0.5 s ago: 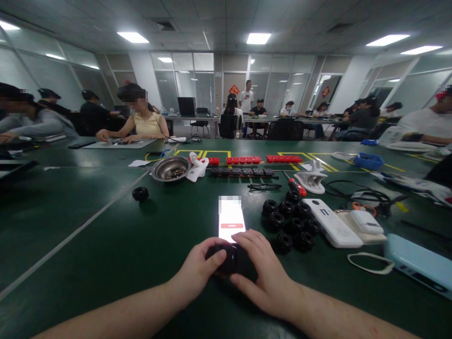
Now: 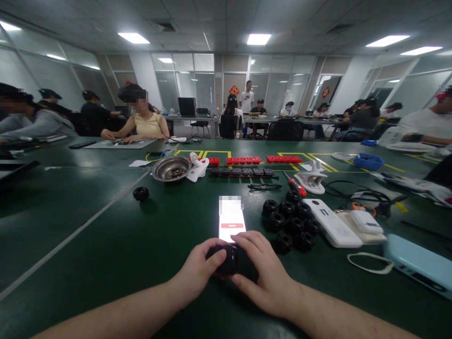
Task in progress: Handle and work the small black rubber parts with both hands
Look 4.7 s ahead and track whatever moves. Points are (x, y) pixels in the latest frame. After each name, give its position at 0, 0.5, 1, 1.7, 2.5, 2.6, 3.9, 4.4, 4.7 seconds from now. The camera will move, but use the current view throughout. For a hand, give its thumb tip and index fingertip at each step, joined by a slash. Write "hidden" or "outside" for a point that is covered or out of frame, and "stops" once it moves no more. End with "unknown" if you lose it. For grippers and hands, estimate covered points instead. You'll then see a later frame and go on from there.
black rubber toy wheel assembly: (230, 260) (241, 296) (241, 321) (238, 322) (237, 325) (238, 325) (234, 322) (235, 315) (235, 319)
left hand: (228, 248)/(230, 249) (243, 322)/(241, 284) outside/(242, 304) outside/(245, 306) outside/(242, 304) outside/(244, 303) outside/(241, 305) outside/(242, 297) outside/(241, 293)
right hand: (235, 276)/(231, 243) (246, 318)/(239, 274) outside/(244, 301) outside/(240, 310) outside/(247, 317) outside/(247, 321) outside/(238, 309) outside/(236, 300) (244, 338)/(253, 324)

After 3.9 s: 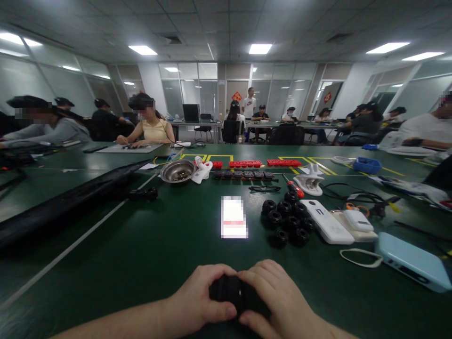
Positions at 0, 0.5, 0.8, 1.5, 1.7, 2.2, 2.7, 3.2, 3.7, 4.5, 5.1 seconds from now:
left hand: (238, 314)/(240, 284) (238, 310)/(241, 278) (239, 326)/(240, 275) (241, 321)/(242, 276) (240, 325)/(240, 277) (240, 319)/(240, 273) (242, 317)/(239, 271) (241, 330)/(241, 275) (242, 326)/(242, 277) (239, 325)/(242, 274) (242, 328)/(243, 277)
right hand: (240, 315)/(237, 284) (244, 313)/(236, 279) (242, 307)/(250, 299) (244, 314)/(241, 286) (244, 310)/(245, 289) (244, 311)/(246, 289) (245, 308)/(244, 281) (245, 318)/(246, 291) (244, 315)/(244, 286) (242, 306)/(252, 302) (245, 310)/(252, 303)

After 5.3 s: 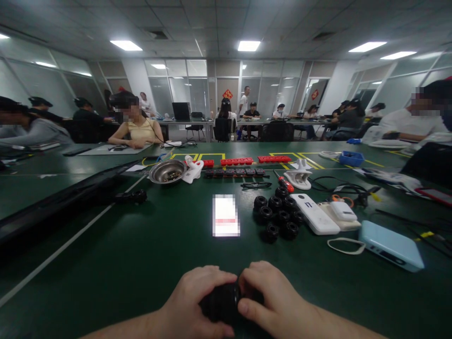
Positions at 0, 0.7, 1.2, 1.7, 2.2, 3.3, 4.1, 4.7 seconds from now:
black rubber toy wheel assembly: (227, 301) (229, 294) (227, 287) (228, 295) (227, 290) (225, 292) (225, 289) (221, 291)
left hand: outside/(235, 279) (230, 332)/(234, 269) (231, 318)/(230, 270) (231, 332)/(233, 274) (228, 323)/(230, 268) (231, 319)/(232, 273) (231, 322)/(232, 274) (229, 312)/(239, 288)
right hand: (234, 303)/(244, 301) (238, 319)/(232, 286) (241, 307)/(233, 279) (235, 311)/(235, 285) (236, 307)/(236, 286) (232, 302)/(237, 293) (233, 307)/(237, 289) (216, 197)/(213, 192)

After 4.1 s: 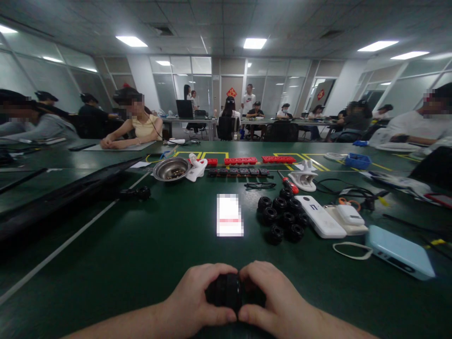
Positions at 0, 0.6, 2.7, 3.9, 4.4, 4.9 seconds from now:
black rubber toy wheel assembly: (231, 292) (227, 293) hidden (245, 266) (235, 263) (236, 266)
left hand: (238, 326)/(237, 276) (236, 316)/(244, 291) (234, 258)/(243, 253) (245, 265)/(246, 258) (236, 256)/(240, 254) (241, 260)/(240, 253)
right hand: (239, 310)/(243, 292) (221, 197)/(218, 192) (230, 194)/(229, 196) (245, 275)/(245, 257) (246, 274)/(236, 252) (249, 283)/(240, 254)

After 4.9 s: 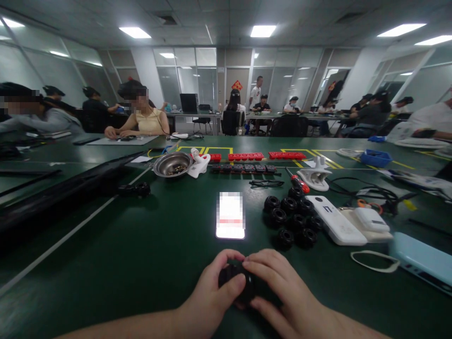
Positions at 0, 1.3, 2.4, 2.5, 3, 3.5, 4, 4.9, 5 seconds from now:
left hand: (245, 275)/(244, 262) (246, 277)/(240, 252) (249, 280)/(242, 254) (250, 280)/(242, 255) (255, 295)/(245, 256) (256, 299)/(248, 259) (256, 301)/(249, 260) (249, 278)/(241, 253) (249, 277)/(241, 253)
right hand: (255, 303)/(245, 267) (250, 298)/(245, 268) (252, 302)/(244, 268) (254, 301)/(245, 268) (259, 301)/(248, 286) (261, 298)/(259, 298) (262, 303)/(256, 299) (255, 299)/(250, 274) (254, 303)/(251, 270)

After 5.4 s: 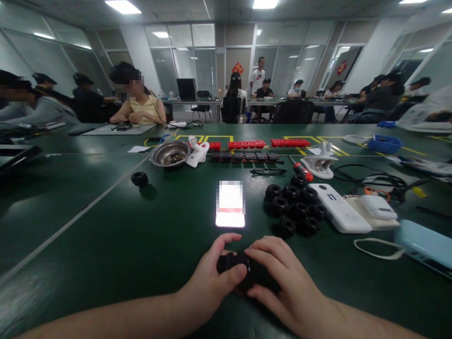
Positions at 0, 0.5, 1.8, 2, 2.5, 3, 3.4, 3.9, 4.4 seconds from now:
left hand: (248, 265)/(239, 241) (247, 265)/(241, 242) (242, 265)/(241, 250) (242, 266)/(243, 253) (252, 279)/(247, 256) (252, 276)/(248, 256) (250, 272)/(247, 255) (247, 270)/(248, 257) (247, 272)/(250, 260)
right hand: (250, 286)/(245, 257) (252, 287)/(243, 260) (254, 279)/(240, 244) (255, 280)/(241, 243) (257, 287)/(252, 258) (258, 286)/(257, 253) (260, 285)/(255, 251) (260, 288)/(252, 251) (261, 294)/(252, 257)

